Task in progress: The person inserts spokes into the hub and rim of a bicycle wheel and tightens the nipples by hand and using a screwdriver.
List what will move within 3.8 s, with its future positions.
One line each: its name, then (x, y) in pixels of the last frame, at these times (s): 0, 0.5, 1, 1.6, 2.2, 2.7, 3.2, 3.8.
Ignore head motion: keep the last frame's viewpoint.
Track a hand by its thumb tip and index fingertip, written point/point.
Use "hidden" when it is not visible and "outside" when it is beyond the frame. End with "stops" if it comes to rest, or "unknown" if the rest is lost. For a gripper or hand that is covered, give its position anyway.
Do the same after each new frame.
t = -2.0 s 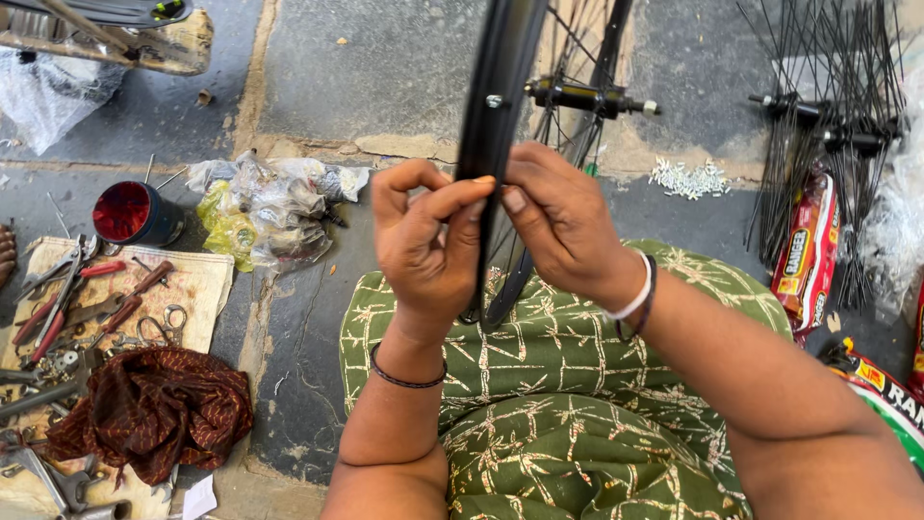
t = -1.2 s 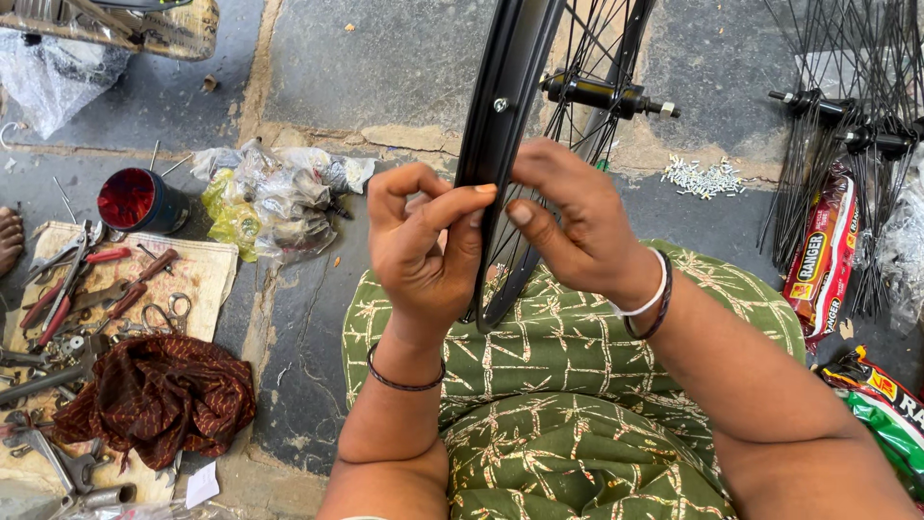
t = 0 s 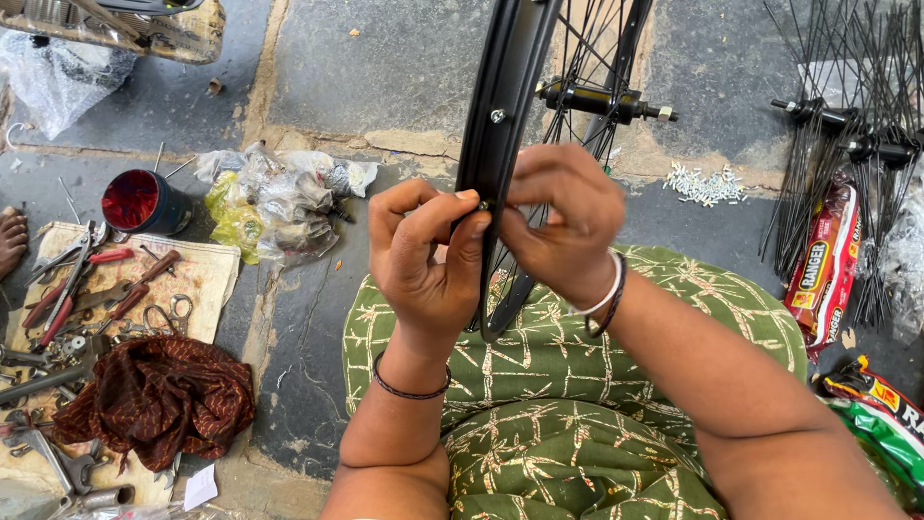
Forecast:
black spoked bicycle wheel: (554, 113) (551, 115) (556, 115) (546, 114) (535, 114) (531, 127) (539, 113) (530, 125)
left hand: (483, 211)/(464, 195) (471, 214)/(468, 187) (481, 219)/(478, 205) (448, 258)/(406, 215) (449, 281)/(470, 253) (478, 293)/(493, 244) (491, 263)/(512, 217) (466, 239)/(481, 215)
right hand: (485, 189)/(505, 193) (487, 209)/(483, 192) (495, 213)/(509, 165) (474, 202)/(497, 191) (473, 187)/(455, 151) (508, 154)/(519, 154) (536, 127)/(541, 113) unknown

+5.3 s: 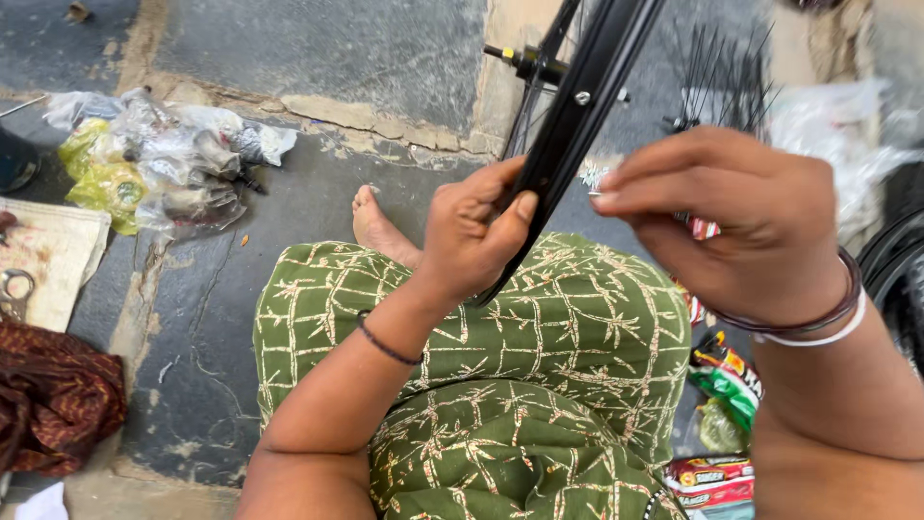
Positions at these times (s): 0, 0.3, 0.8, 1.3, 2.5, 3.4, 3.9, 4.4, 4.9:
black spoked bicycle wheel: (570, 101) (551, 94) (561, 84) (569, 70) (573, 85) (568, 75) (563, 83) (566, 74) (545, 79)
left hand: (530, 196)/(541, 161) (526, 188)/(540, 155) (532, 191)/(542, 176) (536, 190)/(550, 153) (542, 205)/(547, 177) (535, 191)/(552, 156) (541, 189)/(545, 186) (526, 205)/(530, 167) (504, 206)/(510, 164)
right hand: (627, 205)/(609, 192) (552, 178)/(488, 139) (536, 194)/(473, 149) (544, 182)/(496, 114) (505, 215)/(488, 188) (553, 181)/(517, 144) (553, 207)/(507, 170) (484, 211)/(480, 169) (467, 222)/(459, 180)

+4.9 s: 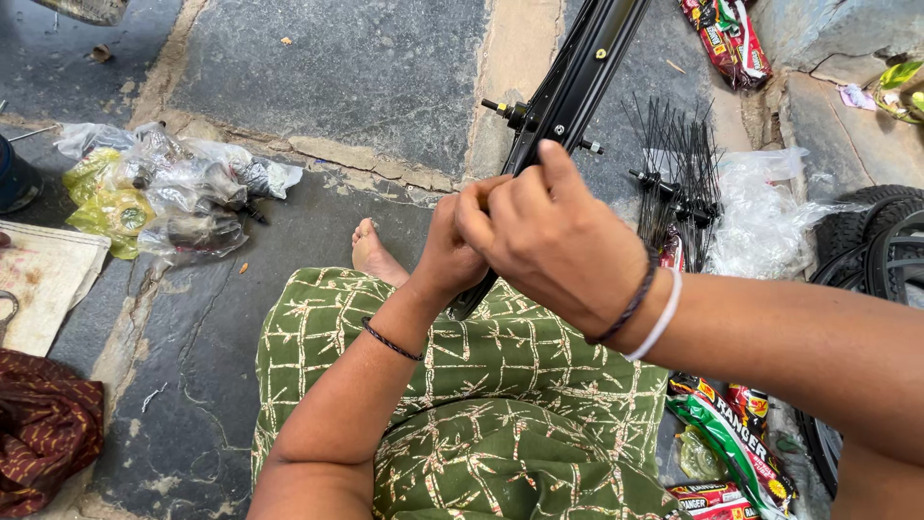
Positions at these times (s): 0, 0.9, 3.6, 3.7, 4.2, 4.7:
black spoked bicycle wheel: (556, 113) (544, 136) (522, 133) (538, 125) (535, 122) (538, 107)
left hand: (511, 220)/(517, 186) (498, 211)/(488, 198) (461, 195)/(456, 184) (462, 195)/(460, 183) (476, 197)/(469, 182) (479, 199)/(472, 174)
right hand: (495, 219)/(491, 183) outside/(532, 9) (580, 75)/(569, 70) (567, 140)/(550, 135) (482, 189)/(481, 179) (479, 186)/(488, 179)

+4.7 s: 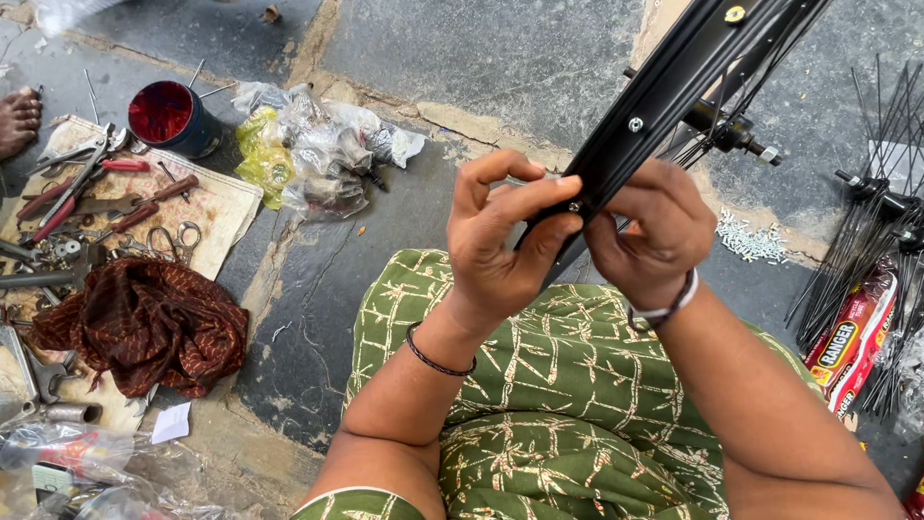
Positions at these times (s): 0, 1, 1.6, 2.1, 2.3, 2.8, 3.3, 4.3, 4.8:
black spoked bicycle wheel: (671, 108) (680, 121) (681, 121) (675, 124) (677, 124) (685, 123) (683, 132) (695, 136) (675, 135)
left hand: (573, 214)/(565, 188) (560, 213)/(568, 204) (559, 217)/(555, 203) (556, 221)/(558, 206) (546, 226)/(553, 205) (557, 230)/(561, 219) (560, 240)/(540, 220) (552, 241)/(541, 230) (560, 234)/(554, 221)
right hand: (583, 194)/(591, 190) (576, 204)/(589, 187) (571, 204)/(579, 192) (576, 219)/(563, 185) (569, 214)/(566, 192) (574, 214)/(595, 202) (570, 221)/(586, 212) (577, 227)/(593, 228) (567, 230)/(564, 211)

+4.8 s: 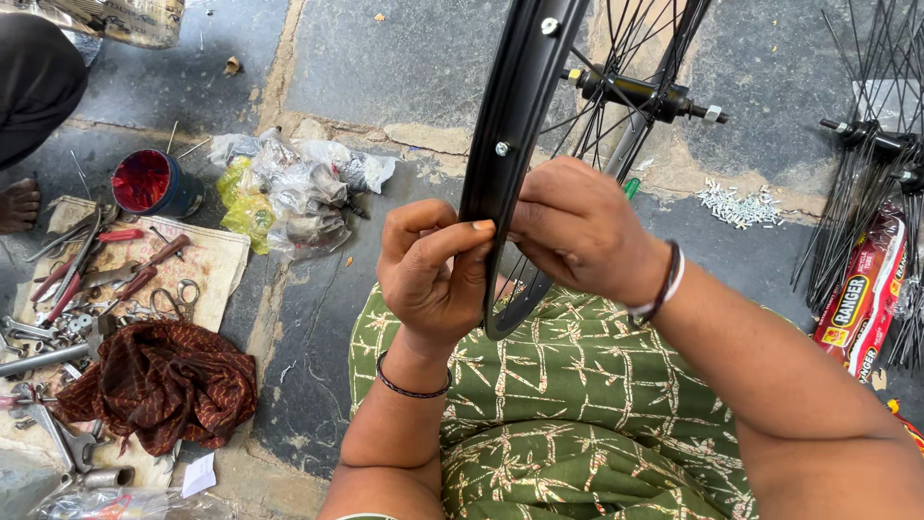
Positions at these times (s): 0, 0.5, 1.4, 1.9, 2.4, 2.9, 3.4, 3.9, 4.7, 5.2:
black spoked bicycle wheel: (585, 113) (589, 106) (627, 96) (576, 80) (582, 83) (588, 77) (645, 88) (658, 90) (572, 77) (572, 79)
left hand: (493, 234)/(481, 223) (474, 233)/(461, 219) (468, 241)/(449, 200) (465, 195)/(423, 143) (491, 134)/(464, 67) (496, 115)/(462, 45) (520, 158)/(551, 144) (576, 170)/(560, 163) (559, 157)/(543, 150) (544, 140)/(524, 135)
right hand: (502, 228)/(491, 211) (485, 226)/(503, 170) (507, 199)/(510, 171) (587, 207)/(617, 166) (596, 183)/(593, 176) (631, 186)/(628, 176) (608, 199)/(608, 120) (589, 168)/(595, 139) (586, 170)/(614, 129) (564, 187)/(568, 160)

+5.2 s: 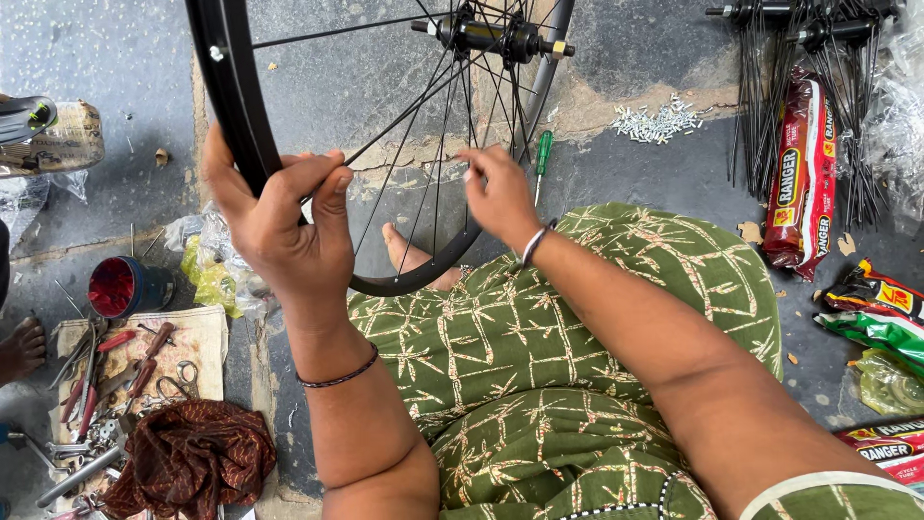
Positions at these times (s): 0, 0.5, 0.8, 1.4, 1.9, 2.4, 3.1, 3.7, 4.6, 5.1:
black spoked bicycle wheel: (401, 79) (398, 91) (420, 96) (400, 106) (389, 109) (386, 112) (372, 117) (370, 120) (370, 122) (361, 153)
left hand: (350, 159)/(335, 160) (382, 187)/(361, 173) (342, 208)/(320, 140) (338, 206)/(354, 158) (339, 211)/(344, 157) (350, 212)/(357, 158) (325, 207)/(330, 150) (325, 204)/(328, 150) (377, 207)/(379, 154) (335, 216)/(347, 163)
right hand: (464, 176)/(459, 148) (448, 159)/(432, 157) (430, 137)/(420, 136) (404, 153)/(395, 151) (406, 135)/(398, 134) (403, 139)/(397, 134) (427, 204)/(410, 216) (433, 185)/(415, 199) (526, 117)/(513, 111) (696, 45)/(698, 32)

